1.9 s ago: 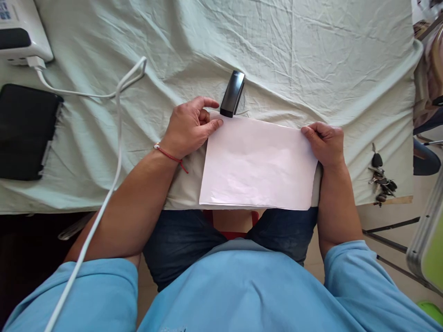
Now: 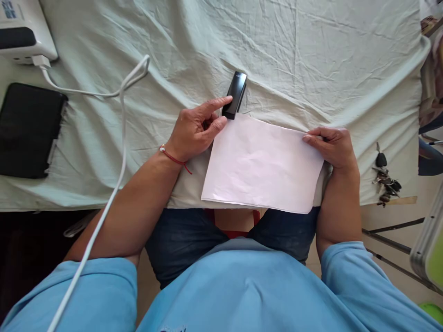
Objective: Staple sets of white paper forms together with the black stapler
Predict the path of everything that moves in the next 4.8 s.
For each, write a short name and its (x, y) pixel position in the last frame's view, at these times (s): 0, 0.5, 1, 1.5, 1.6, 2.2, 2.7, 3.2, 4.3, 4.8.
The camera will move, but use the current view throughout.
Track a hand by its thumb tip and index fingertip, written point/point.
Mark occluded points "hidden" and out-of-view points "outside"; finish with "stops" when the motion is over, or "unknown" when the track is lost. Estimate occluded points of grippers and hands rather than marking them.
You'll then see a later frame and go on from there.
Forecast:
stack of white paper forms: (264, 164) (268, 179) (265, 175) (264, 176) (264, 176) (265, 174) (266, 163) (276, 146) (286, 116) (285, 124)
left hand: (225, 125)/(232, 105) (224, 139)/(223, 117) (223, 130)/(216, 137) (227, 135)/(222, 136) (227, 135)/(225, 134) (228, 134)/(226, 132) (221, 119)/(210, 119) (225, 123)/(210, 113) (227, 134)/(215, 140) (226, 136)/(215, 142)
right hand: (297, 137)/(307, 143) (298, 146)/(308, 151) (299, 142)/(310, 149) (298, 145)/(304, 146) (298, 144)/(304, 145) (299, 142)/(309, 144) (319, 146)/(320, 119) (315, 131)/(328, 126) (328, 117)/(338, 120) (326, 127)/(343, 123)

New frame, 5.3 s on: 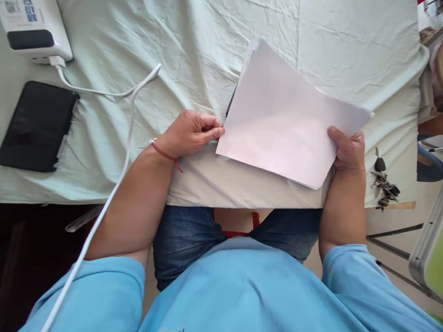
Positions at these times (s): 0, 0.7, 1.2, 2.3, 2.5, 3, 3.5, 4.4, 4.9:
stack of white paper forms: (286, 121) (279, 141) (277, 162) (272, 169) (272, 169) (270, 169) (273, 168) (270, 155) (271, 125)
left hand: (225, 135)/(216, 141) (225, 126)/(221, 132) (225, 129)/(220, 133) (226, 124)/(219, 130) (226, 124)/(219, 130) (229, 120)/(224, 116) (223, 126)/(235, 112) unknown
right hand: (326, 128)/(341, 126) (318, 138)/(330, 129) (314, 142)/(317, 140) (310, 140)/(316, 142) (310, 134)/(314, 136) (306, 141)/(314, 143) (307, 141)/(315, 144) (321, 135)/(330, 137) (334, 124)/(336, 117)

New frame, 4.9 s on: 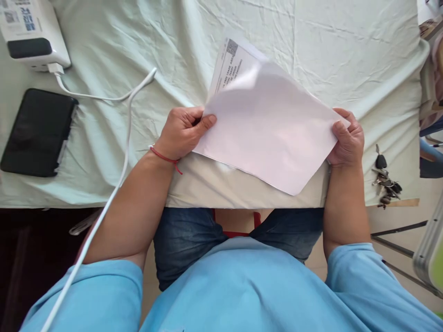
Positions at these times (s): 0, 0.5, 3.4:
stack of white paper forms: (269, 125) (269, 104) (275, 133)
right hand: (332, 122)/(334, 115) (321, 122)/(321, 121) (321, 119)/(318, 126)

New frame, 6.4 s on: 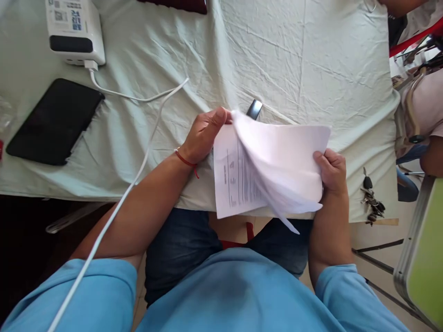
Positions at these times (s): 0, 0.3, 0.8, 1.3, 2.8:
stack of white paper forms: (270, 168) (267, 185) (279, 175) (273, 180) (274, 177)
left hand: (230, 103)/(238, 125) (245, 124)/(243, 127) (236, 141)/(219, 150) (234, 148)/(232, 154) (234, 137)/(242, 115)
right hand: (311, 152)/(313, 161) (308, 161)/(310, 168) (321, 154)/(319, 156) (314, 155)/(313, 159) (320, 166)/(321, 176)

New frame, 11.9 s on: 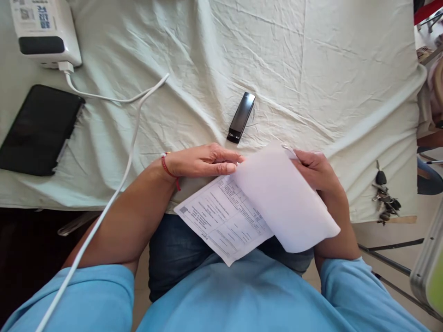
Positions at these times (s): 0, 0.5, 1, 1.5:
stack of white paper forms: (258, 203) (261, 190) (268, 181) (280, 172)
left hand: (246, 181)/(247, 182) (244, 165)/(231, 176) (232, 160)/(236, 155) (232, 143)/(233, 150)

